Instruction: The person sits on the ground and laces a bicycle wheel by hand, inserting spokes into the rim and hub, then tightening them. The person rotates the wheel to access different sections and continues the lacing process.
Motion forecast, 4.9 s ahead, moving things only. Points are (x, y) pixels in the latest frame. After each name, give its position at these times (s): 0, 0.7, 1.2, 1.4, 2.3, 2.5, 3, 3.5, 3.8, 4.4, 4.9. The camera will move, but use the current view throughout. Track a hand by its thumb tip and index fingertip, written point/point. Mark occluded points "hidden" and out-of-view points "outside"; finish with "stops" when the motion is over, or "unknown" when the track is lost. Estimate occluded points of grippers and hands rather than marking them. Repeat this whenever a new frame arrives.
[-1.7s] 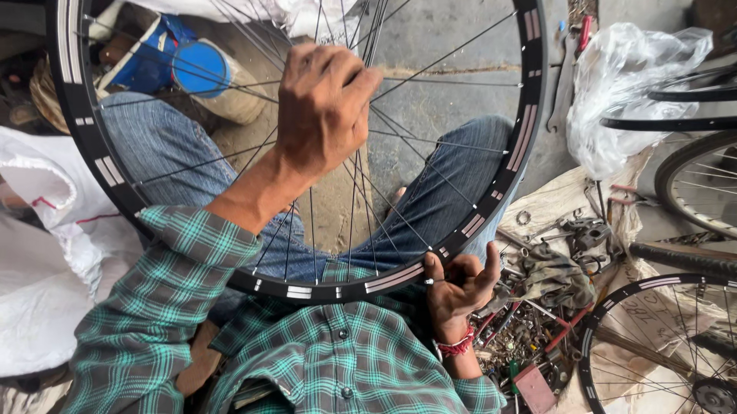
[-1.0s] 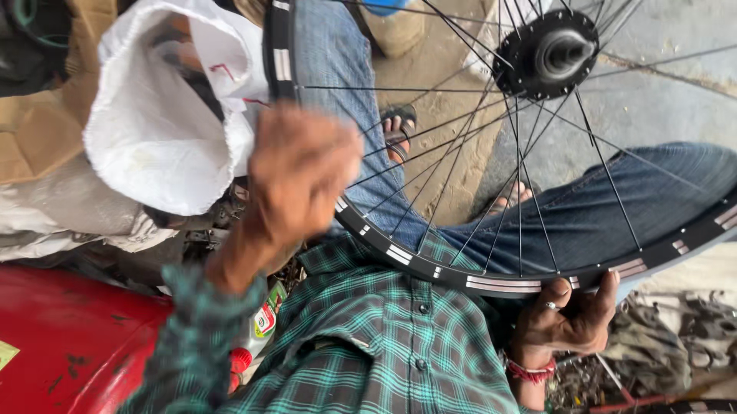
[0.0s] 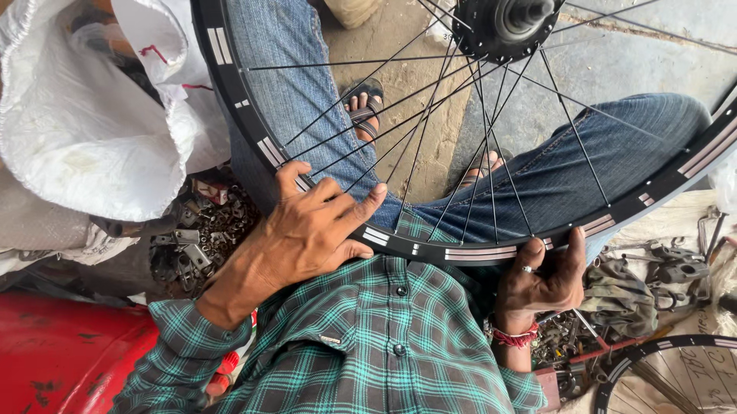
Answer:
black spoked bicycle wheel with striped rim: (507, 18) (501, 27) (487, 36) (485, 33) (509, 15) (517, 10) (512, 4) (502, 10) (499, 13) (493, 20) (491, 17)
left hand: (371, 261)/(381, 190) (456, 218)/(435, 211) (457, 215)/(435, 216) (459, 213)/(436, 216) (405, 200)/(392, 193) (210, 120)/(216, 124) (293, 170)/(280, 158) (280, 170)/(270, 170) (236, 58)/(223, 48) outside outside
right hand: (537, 237)/(579, 228) (530, 240)/(571, 232) (526, 236)/(567, 229) (527, 236)/(565, 228) (539, 239)/(574, 228) (541, 242)/(574, 233) (540, 238)/(572, 228) (537, 232)/(569, 225) (537, 232)/(566, 228) (530, 230)/(556, 225) (528, 232)/(554, 224)

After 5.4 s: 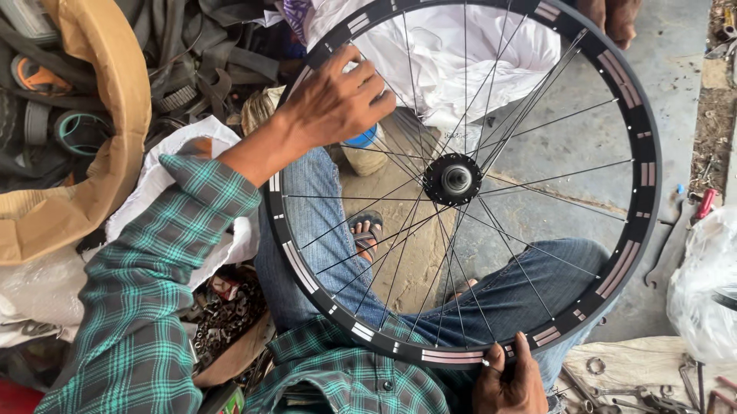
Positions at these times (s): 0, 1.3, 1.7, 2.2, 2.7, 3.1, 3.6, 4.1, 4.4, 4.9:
left hand: (379, 97)/(377, 96) (507, 69)/(497, 33) (516, 62)/(510, 38) (522, 96)/(523, 37) (540, 120)/(540, 65) (387, 155)/(446, 135) (399, 75)/(411, 78) (367, 115)/(383, 92) (386, 251)/(380, 221) (391, 255)/(387, 234)
right hand: (495, 345)/(521, 338) (498, 344)/(525, 338) (503, 345)/(526, 339) (507, 343)/(529, 333) (509, 343)/(530, 334) (512, 343)/(535, 336) (516, 343)/(537, 334) (518, 347)/(535, 342) (508, 345)/(531, 339) (502, 341)/(525, 333)

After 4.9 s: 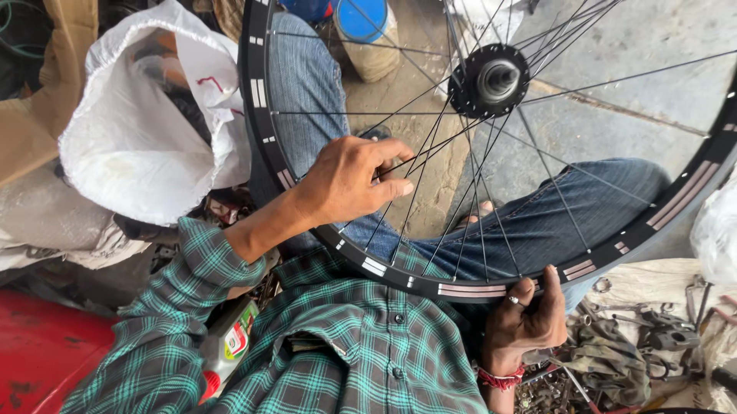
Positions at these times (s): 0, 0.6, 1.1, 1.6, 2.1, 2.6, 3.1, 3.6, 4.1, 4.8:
black spoked bicycle wheel with striped rim: (489, 80) (490, 81) (485, 72) (489, 67) (490, 81) (483, 95) (477, 97) (475, 99) (471, 105) (472, 106)
thin loose metal spoke: hidden hidden hidden hidden (544, 326) (499, 304) hidden hidden hidden hidden
left hand: (410, 184)/(406, 159) (423, 172)/(427, 131) (532, 71)/(522, 82) (553, 108)/(591, 82) (488, 276)/(484, 272) (490, 275)/(480, 267) (490, 277)/(477, 271) (489, 277)/(475, 270) (488, 275)/(476, 269) (512, 294)/(521, 284)
right hand: (529, 278)/(552, 269) (525, 270)/(557, 266) (534, 280)/(593, 281) (529, 274)/(571, 270) (547, 327)/(558, 314) (499, 309)/(507, 305) (488, 304)/(498, 299) (489, 305)/(500, 299) (487, 303)/(497, 303) (490, 305)/(503, 303)

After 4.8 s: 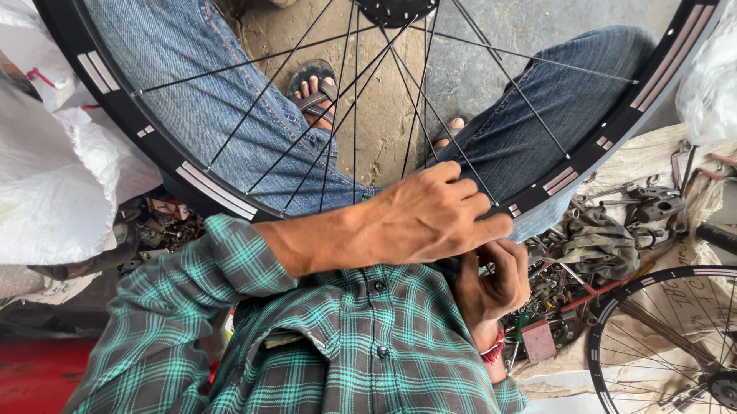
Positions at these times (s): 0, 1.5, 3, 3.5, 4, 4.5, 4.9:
black spoked bicycle wheel with striped rim: (394, 7) (396, 5) (396, 4) (403, 3) (403, 3) (400, 1) outside
thin loose metal spoke: hidden hidden hidden (477, 249) (476, 264) (494, 284) (501, 290)
left hand: (484, 233)/(493, 219) (489, 233)/(506, 217) (470, 223)/(512, 207) (458, 219)/(518, 200) (454, 218)/(509, 198) (470, 217)/(502, 197) (454, 227)/(514, 200)
right hand: (471, 242)/(483, 238) (483, 244)/(533, 231) (480, 243)/(522, 225) (486, 269)/(481, 254) (477, 271)/(482, 259) (501, 245)/(507, 230) (472, 152)/(506, 90)

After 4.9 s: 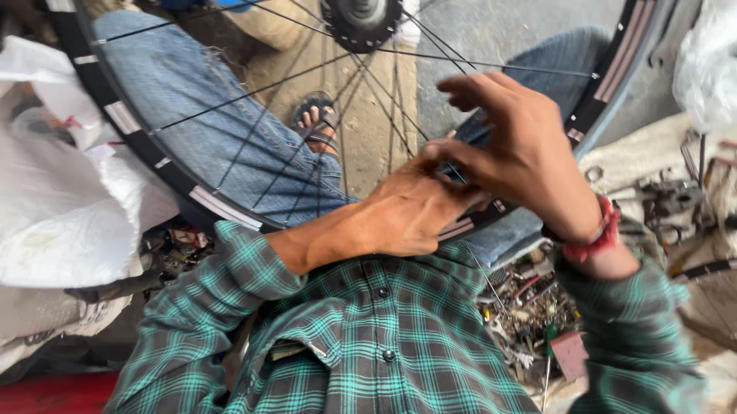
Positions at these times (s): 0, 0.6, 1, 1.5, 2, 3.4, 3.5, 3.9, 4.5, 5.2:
thin loose metal spoke: (486, 278) (488, 264) (488, 263) (494, 268) (498, 273) (486, 274) stops
left hand: (436, 224)/(487, 191) (447, 210)/(483, 198) (440, 215)/(489, 200) (443, 214)/(477, 203) (436, 218)/(475, 199) (427, 208)/(479, 193) (428, 209)/(479, 191) (446, 213)/(472, 194) stops
right hand: (433, 150)/(453, 92) (395, 145)/(391, 82) (387, 149)/(389, 92) (383, 153)/(393, 92) (384, 147)/(392, 89) (396, 143)/(394, 91) stops

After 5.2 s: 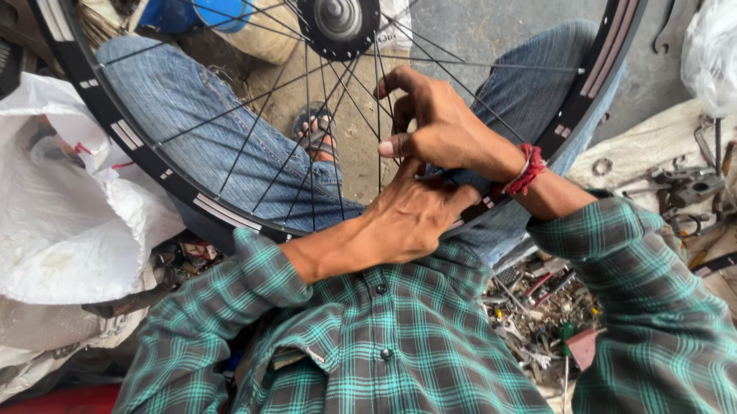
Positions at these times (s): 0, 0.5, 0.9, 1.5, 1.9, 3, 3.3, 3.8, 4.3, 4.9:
thin loose metal spoke: (489, 274) (494, 276) (494, 278) (492, 277) (497, 276) (493, 277) (495, 280) (497, 278) (496, 279) (474, 255)
left hand: (443, 217)/(468, 197) (436, 220)/(470, 201) (444, 219)/(467, 206) (453, 215)/(464, 202) (450, 216)/(464, 202) (435, 218)/(472, 203) (426, 209)/(468, 189) (437, 214)/(462, 200) (435, 215)/(466, 198) (429, 209)/(474, 198)
right hand: (383, 153)/(382, 97) (385, 152)/(384, 95) (385, 151)/(385, 94) (386, 151)/(383, 94) (386, 151)/(385, 95) (385, 157)/(378, 95) (384, 148)/(384, 94) (387, 148)/(387, 95) (387, 150)/(384, 95) (488, 264)/(485, 251)

